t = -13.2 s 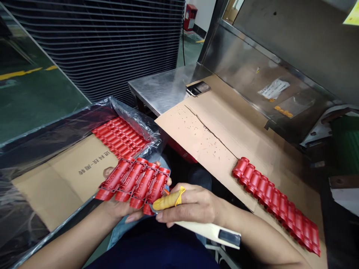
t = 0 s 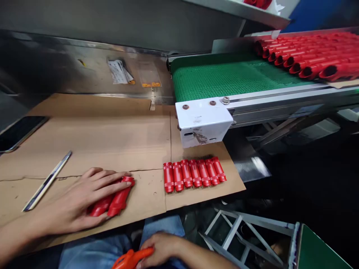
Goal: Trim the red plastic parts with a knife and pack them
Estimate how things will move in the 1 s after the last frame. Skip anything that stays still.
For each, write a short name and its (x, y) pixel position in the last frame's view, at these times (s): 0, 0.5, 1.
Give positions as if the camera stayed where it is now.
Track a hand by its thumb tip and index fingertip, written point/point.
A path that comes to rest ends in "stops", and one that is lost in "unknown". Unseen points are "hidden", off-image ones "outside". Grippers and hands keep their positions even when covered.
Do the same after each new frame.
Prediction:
orange air blow gun: (130, 260) outside hidden
bunch of four red plastic parts: (109, 198) (107, 193) (116, 188)
left hand: (112, 203)/(134, 181) (114, 189)/(92, 163) (132, 192)/(117, 176)
right hand: outside/(144, 266) outside unknown

